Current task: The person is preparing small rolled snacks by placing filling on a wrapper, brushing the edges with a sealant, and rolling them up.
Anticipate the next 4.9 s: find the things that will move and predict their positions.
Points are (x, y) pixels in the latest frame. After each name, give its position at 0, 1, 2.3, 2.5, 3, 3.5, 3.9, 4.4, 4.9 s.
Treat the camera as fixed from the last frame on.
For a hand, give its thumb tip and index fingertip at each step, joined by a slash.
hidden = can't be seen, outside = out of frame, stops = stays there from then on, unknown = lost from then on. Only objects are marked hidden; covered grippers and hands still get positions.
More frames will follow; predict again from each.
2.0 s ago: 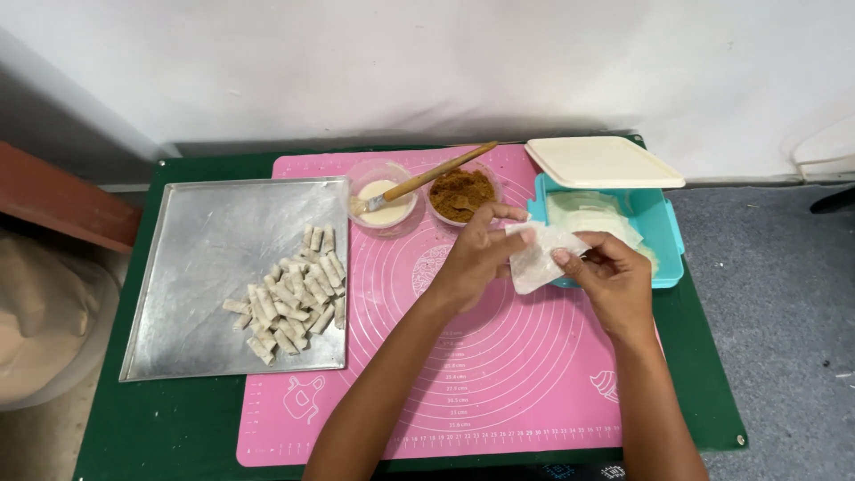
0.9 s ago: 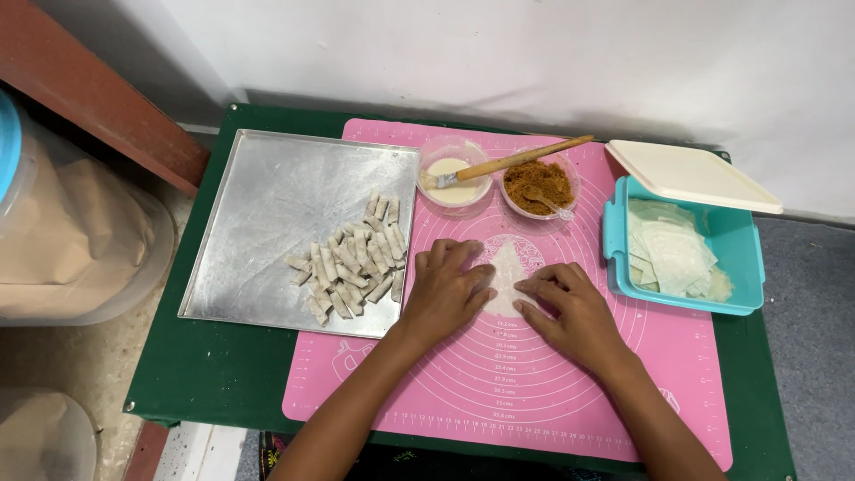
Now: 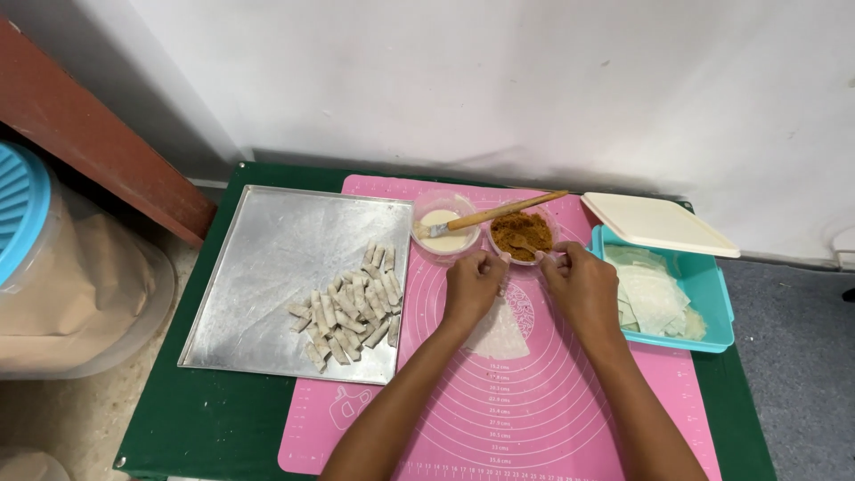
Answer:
small clear plastic spoon: (537, 253) (537, 248) (532, 250) (528, 262) (516, 327) (513, 328) (513, 327) (516, 326) (532, 317)
left hand: (508, 262)/(507, 276) (513, 262)/(511, 269) (502, 268)/(506, 264) (481, 277)/(485, 268) (495, 346)/(489, 319) (500, 336)/(483, 325) (500, 336)/(486, 321) (477, 334)/(478, 333) (479, 326)/(484, 319)
right hand: (541, 261)/(555, 254) (555, 255)/(559, 252) (557, 258)/(560, 253) (558, 271)/(564, 266) (541, 334)/(544, 328) (538, 340)/(540, 331) (538, 341)/(542, 331) (541, 342)/(545, 330) (565, 330)/(567, 321)

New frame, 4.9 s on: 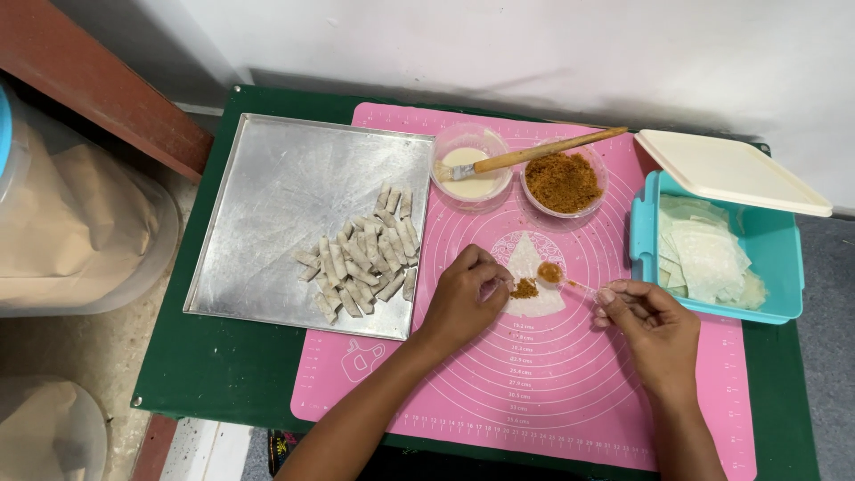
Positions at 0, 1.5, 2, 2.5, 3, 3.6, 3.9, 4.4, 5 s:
small clear plastic spoon: (566, 281) (580, 202) stops
wooden-handled brush: (532, 152) (532, 152) (522, 183) (544, 199) (616, 221) (593, 238) (628, 229) (643, 260) (646, 259)
left hand: (505, 287)/(511, 280) (489, 199)/(501, 229) (465, 203)/(474, 221) (463, 207)/(472, 221) (461, 200)/(470, 223) (462, 202)/(471, 220) (460, 198)/(472, 220) (516, 269)/(504, 266) (515, 270)/(502, 264)
right hand: (605, 297)/(608, 287) (608, 162)/(614, 158) (557, 180)/(561, 181) (599, 209)/(597, 207) (677, 230)/(672, 233) (632, 268)/(630, 255) (697, 246)/(689, 242) (711, 256)/(688, 265) (712, 262)/(699, 269)

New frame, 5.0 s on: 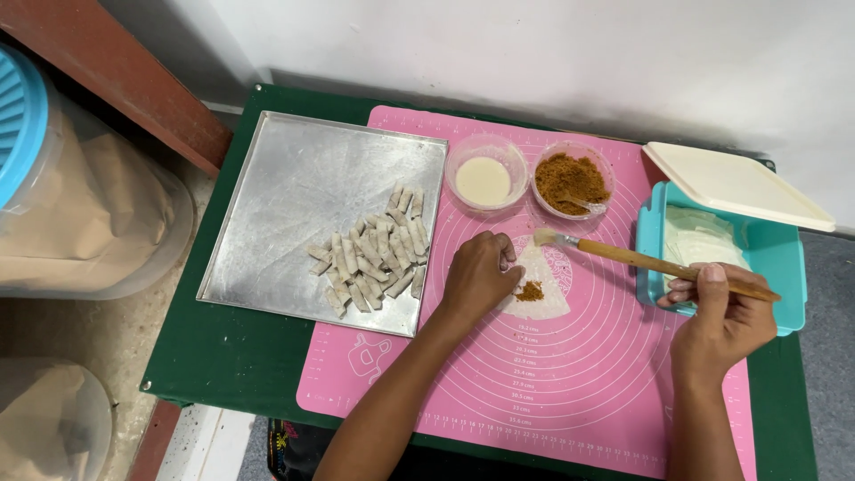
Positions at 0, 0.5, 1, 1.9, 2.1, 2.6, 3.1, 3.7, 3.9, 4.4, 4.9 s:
wooden-handled brush: (651, 263) (653, 270) (664, 227) (547, 160) stops
left hand: (522, 271)/(509, 265) (521, 270)/(509, 263) (499, 233)/(502, 234) (470, 222)/(462, 197) (471, 220)/(465, 190) (506, 272)/(510, 268) (519, 289)/(516, 280) (519, 307)/(516, 289) (519, 307)/(516, 288) (521, 306)/(518, 287) (518, 323)/(522, 300)
right hand: (715, 267)/(703, 273) (720, 270)/(707, 274) (739, 236)/(718, 247) (598, 140)/(593, 151) (626, 172)/(639, 168) (501, 307)/(515, 310) (533, 309)/(543, 314) (549, 310)/(571, 308) (547, 310)/(563, 307) (535, 310)/(542, 311) (539, 309)/(541, 298)

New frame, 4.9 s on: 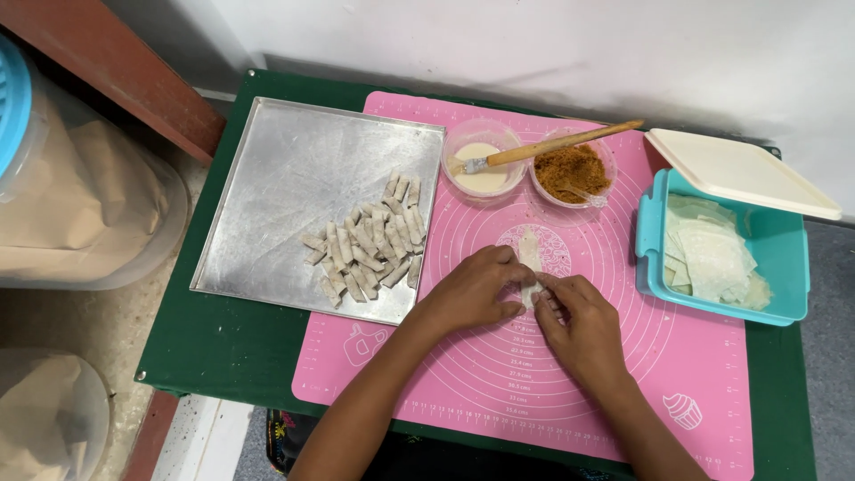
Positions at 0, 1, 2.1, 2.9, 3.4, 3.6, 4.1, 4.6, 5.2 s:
left hand: (517, 313)/(521, 290) (527, 291)/(517, 296) (515, 291)/(518, 288) (514, 283)/(511, 287) (515, 279)/(511, 276) (512, 287)/(509, 282) (511, 281)/(508, 280) (513, 278)/(516, 275) (523, 278)/(520, 267)
right hand: (538, 300)/(541, 288) (546, 301)/(547, 288) (544, 299)/(542, 288) (541, 289)/(545, 284) (529, 292)/(533, 282) (532, 287)/(535, 278) (540, 280)/(543, 277) (539, 280)/(543, 277) (534, 279)/(536, 271)

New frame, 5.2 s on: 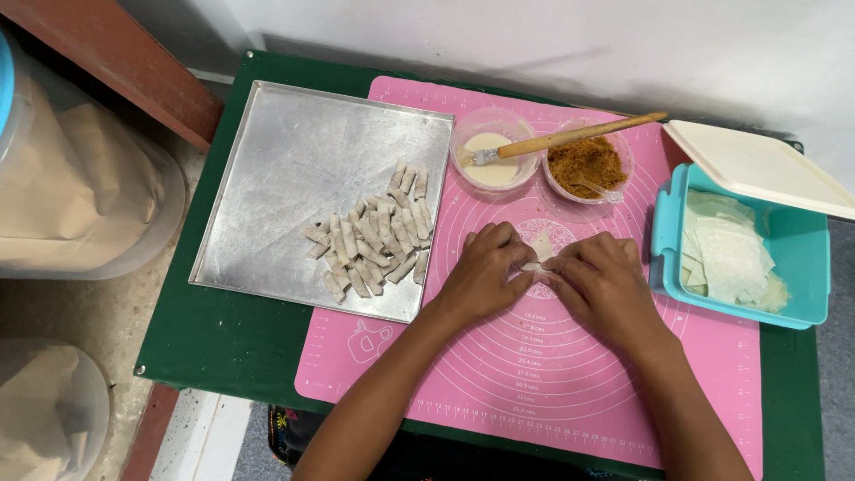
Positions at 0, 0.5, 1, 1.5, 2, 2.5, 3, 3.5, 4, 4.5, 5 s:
triangular pastry wrapper: (538, 259) (542, 258) (541, 255) (538, 256) (534, 255) (539, 250) (542, 238) (535, 230) (523, 227) (402, 227) (394, 233)
left hand: (532, 276)/(529, 265) (531, 268)/(528, 263) (530, 265)/(525, 261) (528, 272)/(527, 263) (526, 264)/(525, 257) (534, 255)/(534, 253) (527, 250)/(532, 241) (509, 240)/(518, 221) (517, 249)/(516, 246) (376, 265)/(373, 262) (383, 268)/(381, 259)
right hand: (545, 279)/(546, 270) (555, 271)/(556, 270) (558, 270)/(556, 261) (553, 269)/(552, 260) (548, 268)/(548, 259) (547, 264)/(548, 252) (553, 248)/(551, 235) (548, 244)/(547, 228) (525, 247)/(530, 227) (404, 246)/(408, 228) (417, 257)/(423, 236)

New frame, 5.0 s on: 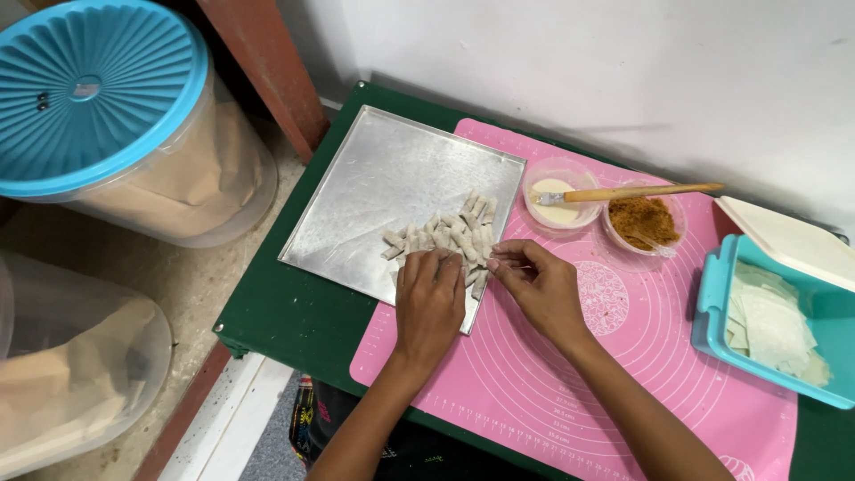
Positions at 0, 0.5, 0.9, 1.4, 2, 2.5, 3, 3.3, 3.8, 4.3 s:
triangular pastry wrapper: hidden hidden (786, 311) (786, 311) (800, 320) (732, 343) (594, 287) (591, 292) (599, 293) (613, 300)
left hand: (461, 270)/(461, 261) (625, 296)/(631, 291) (742, 317)/(750, 320) (752, 319)/(748, 321) (751, 322)/(747, 321) (741, 334)/(731, 258) (572, 291)/(569, 271) (567, 302)/(563, 283) (575, 301)/(572, 280) (572, 296)/(566, 281)
right hand: (491, 266)/(498, 249) (740, 308)/(742, 306) (790, 323)/(798, 329) (768, 328)/(786, 331) (794, 328)/(780, 327) (750, 325)/(729, 325) (610, 296)/(634, 257) (607, 302)/(631, 267) (614, 307)/(618, 288) (670, 281)/(683, 264)

